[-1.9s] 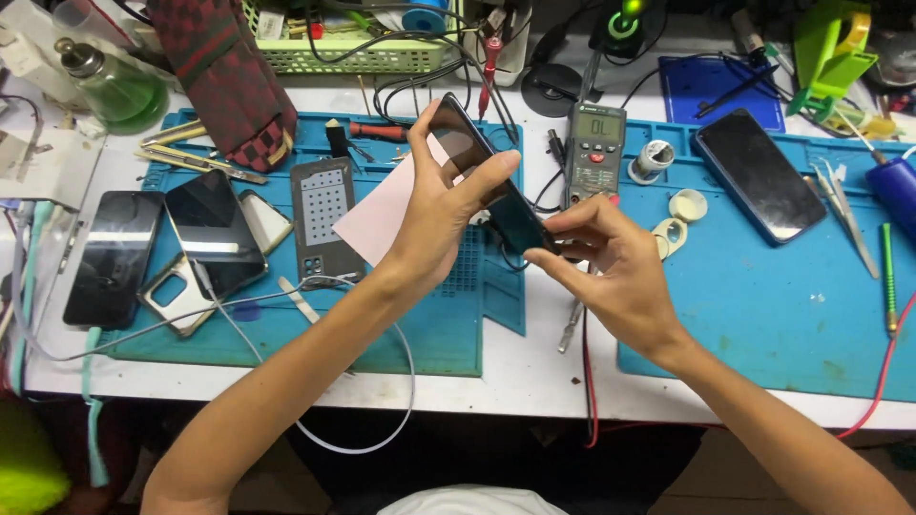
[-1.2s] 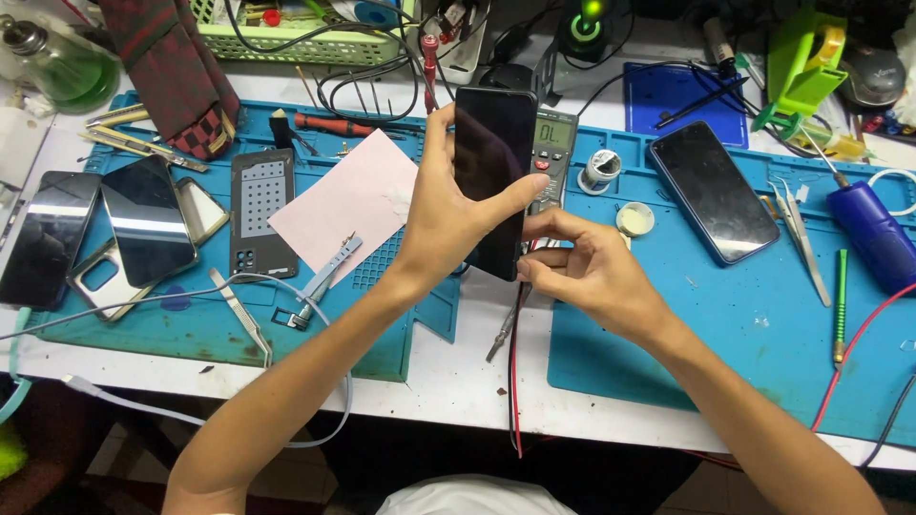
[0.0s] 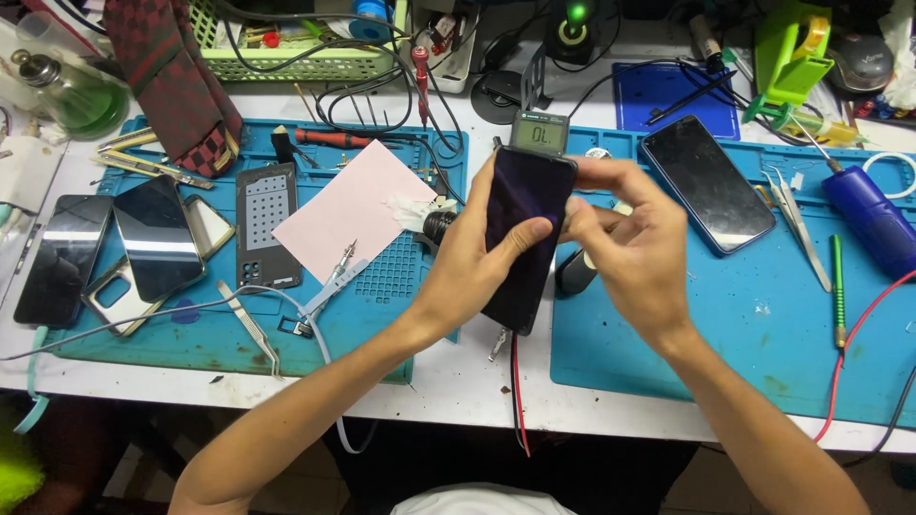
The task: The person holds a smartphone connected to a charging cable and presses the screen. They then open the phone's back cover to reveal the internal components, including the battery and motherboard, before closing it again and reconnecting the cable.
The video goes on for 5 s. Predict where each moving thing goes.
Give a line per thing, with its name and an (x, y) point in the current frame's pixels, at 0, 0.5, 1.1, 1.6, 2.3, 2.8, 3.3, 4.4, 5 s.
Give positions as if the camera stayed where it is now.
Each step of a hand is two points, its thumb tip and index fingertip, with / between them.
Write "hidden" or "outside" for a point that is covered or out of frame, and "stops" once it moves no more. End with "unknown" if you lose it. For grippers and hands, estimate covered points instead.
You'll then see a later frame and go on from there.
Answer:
black smartphone: (524, 236) (523, 221) (513, 217) (502, 224) (504, 245) (505, 247) (522, 252) (487, 277) (556, 234)
left hand: (551, 217)/(509, 140) (549, 254)/(497, 142) (542, 251)/(515, 166) (540, 249)/(505, 192) (545, 286)/(516, 214) (549, 286)/(516, 224) (554, 294)/(537, 208) (523, 327)/(553, 248) (574, 306)/(626, 188)
right hand: (574, 200)/(565, 160) (578, 195)/(565, 180) (566, 214)/(556, 206) (550, 243)/(534, 213) (542, 251)/(538, 261) (550, 245)/(555, 272) (563, 242)/(543, 201) (571, 267)/(564, 272) (645, 236)/(616, 223)

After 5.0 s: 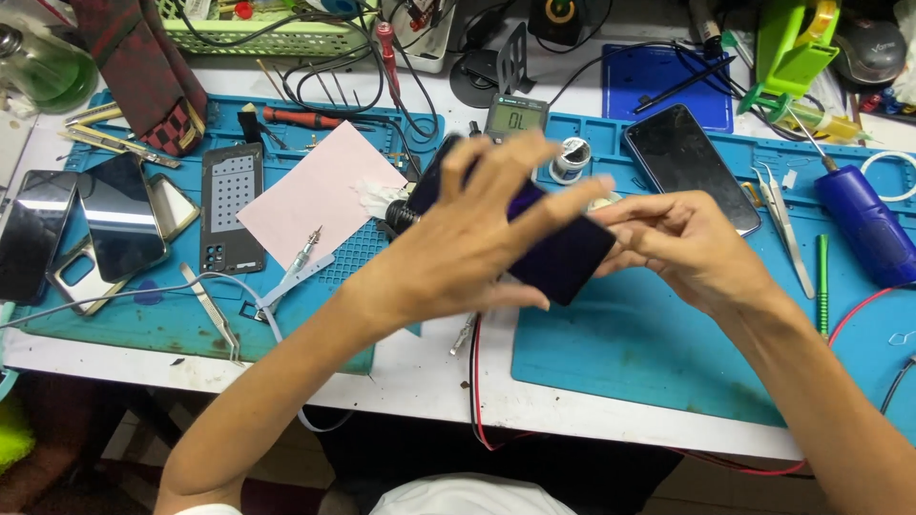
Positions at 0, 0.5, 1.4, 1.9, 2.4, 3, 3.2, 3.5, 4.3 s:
black smartphone: (522, 229) (520, 172) (527, 202) (583, 269) (519, 190) (506, 189) (508, 191) stops
left hand: (538, 305)/(586, 185) (559, 173)/(472, 87) (561, 192)/(515, 106) (616, 311)/(601, 172) (564, 216)/(481, 82) (544, 192)/(457, 102) (534, 188)/(445, 113) (531, 181)/(458, 129) (546, 205)/(445, 116)
right hand: (613, 236)/(586, 220) (594, 253)/(583, 213) (572, 269)/(563, 251) (619, 227)/(614, 174) (580, 281)/(561, 229) (577, 275)/(566, 239) (586, 266)/(579, 237) (588, 267)/(595, 232) (586, 271)/(570, 242)

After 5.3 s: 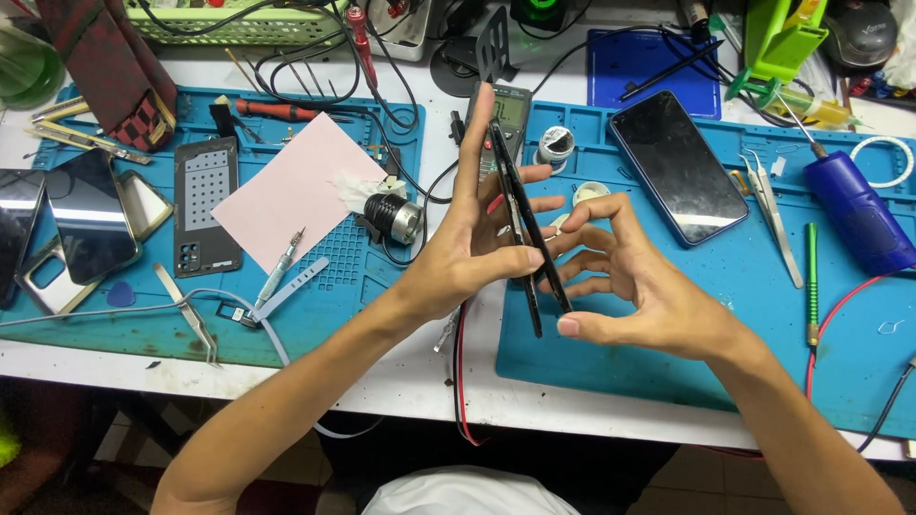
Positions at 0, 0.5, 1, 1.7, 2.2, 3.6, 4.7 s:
black smartphone: (518, 229) (531, 240) (573, 256) (602, 266) (633, 304) (498, 219) (554, 272)
black phone back frame: (534, 222) (562, 244) (616, 231) (643, 240) (685, 284) (623, 274) (634, 268)
left hand: (543, 250)/(480, 98) (566, 278)/(521, 103) (576, 325)/(549, 160) (576, 334)/(595, 189) (577, 348)/(653, 232) (466, 183)/(557, 185) (568, 287)/(562, 174)
right hand: (563, 323)/(573, 238) (580, 288)/(576, 225) (631, 232)/(612, 198) (676, 273)/(624, 224) (669, 264)/(640, 244) (610, 212)/(612, 187) (580, 262)/(578, 245)

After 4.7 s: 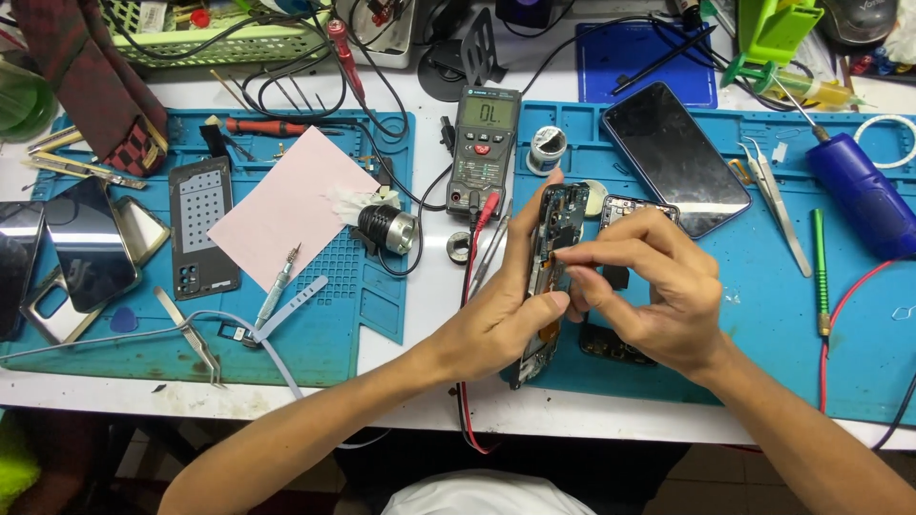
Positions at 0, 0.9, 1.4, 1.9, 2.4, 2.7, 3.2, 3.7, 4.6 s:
black smartphone: (548, 279) (558, 267) (560, 276) (562, 276) (497, 222) (524, 262) (531, 264) (528, 260) (544, 280)
left hand: (563, 294)/(551, 179) (553, 255)/(567, 212) (558, 259)/(573, 235) (559, 259)/(575, 223) (484, 189)/(483, 159) (521, 233)/(487, 191) (524, 233)/(507, 193) (524, 243)/(503, 186) (538, 256)/(523, 219)
right hand: (574, 267)/(571, 250) (575, 246)/(560, 228) (560, 257)/(550, 238) (560, 257)/(551, 237) (541, 325)/(572, 283) (568, 333)/(567, 312) (582, 324)/(574, 312) (583, 338)/(583, 323) (596, 313)/(578, 321)

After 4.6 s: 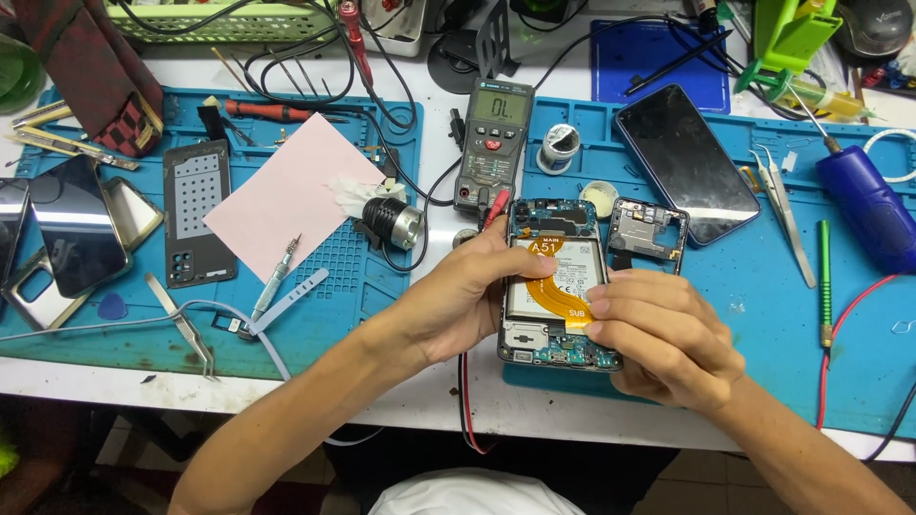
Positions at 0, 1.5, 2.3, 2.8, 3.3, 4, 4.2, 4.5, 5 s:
black smartphone: (555, 283) (550, 266) (497, 192) (546, 232) (564, 246) (525, 214) (528, 216) (544, 223) (617, 215)
black phone back frame: (640, 272) (640, 272) (639, 285) (670, 214) (579, 236) (533, 204) (535, 206) (550, 216) (619, 198)
left hand: (551, 259)/(532, 219) (516, 218)/(503, 180) (436, 150)/(517, 134) (542, 231)/(550, 181) (571, 269)/(569, 200) (489, 188)/(541, 165) (495, 202)/(535, 159) (511, 217)/(541, 160) (512, 210)/(532, 172)
right hand: (610, 320)/(591, 327) (561, 354)/(550, 358) (615, 272)/(696, 241) (666, 220)/(690, 167) (587, 270)/(589, 228) (585, 285)/(582, 256) (617, 272)/(594, 252) (629, 288)/(614, 260) (714, 217)/(701, 195)

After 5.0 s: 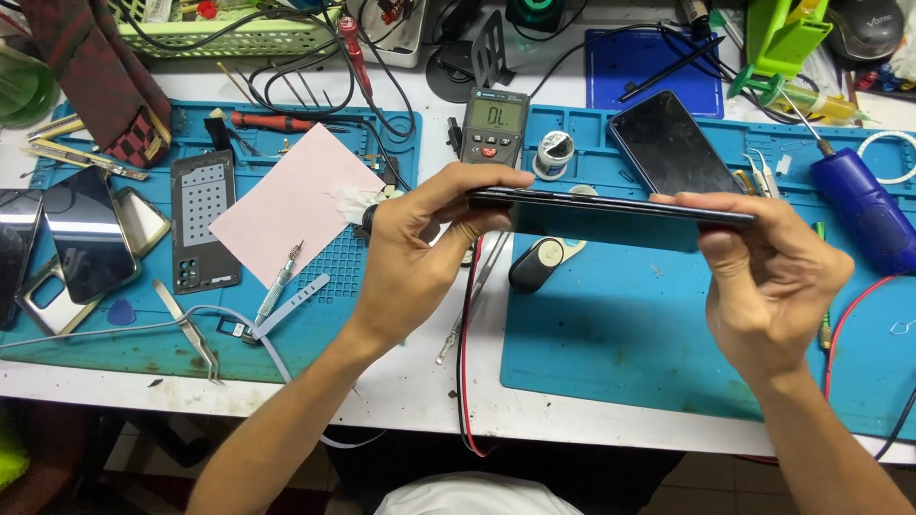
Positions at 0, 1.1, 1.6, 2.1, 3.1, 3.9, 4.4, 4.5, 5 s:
black smartphone: (608, 219) (609, 253) (582, 291) (600, 242) (580, 256) (610, 247) (595, 242) (603, 218) (408, 217)
left hand: (505, 215)/(524, 177) (559, 256)/(567, 206) (567, 287)/(580, 275) (554, 266)/(566, 231) (556, 256)/(566, 239) (571, 287)/(577, 238) (559, 274)/(560, 235) (534, 246)/(532, 211) (325, 170)/(404, 101)
right hand: (705, 220)/(693, 199) (634, 245)/(652, 240) (605, 296)/(623, 274) (667, 241)/(692, 219) (593, 255)/(591, 243) (644, 258)/(684, 250) (669, 226)/(692, 214) (688, 217)/(716, 207) (496, 283)/(514, 282)

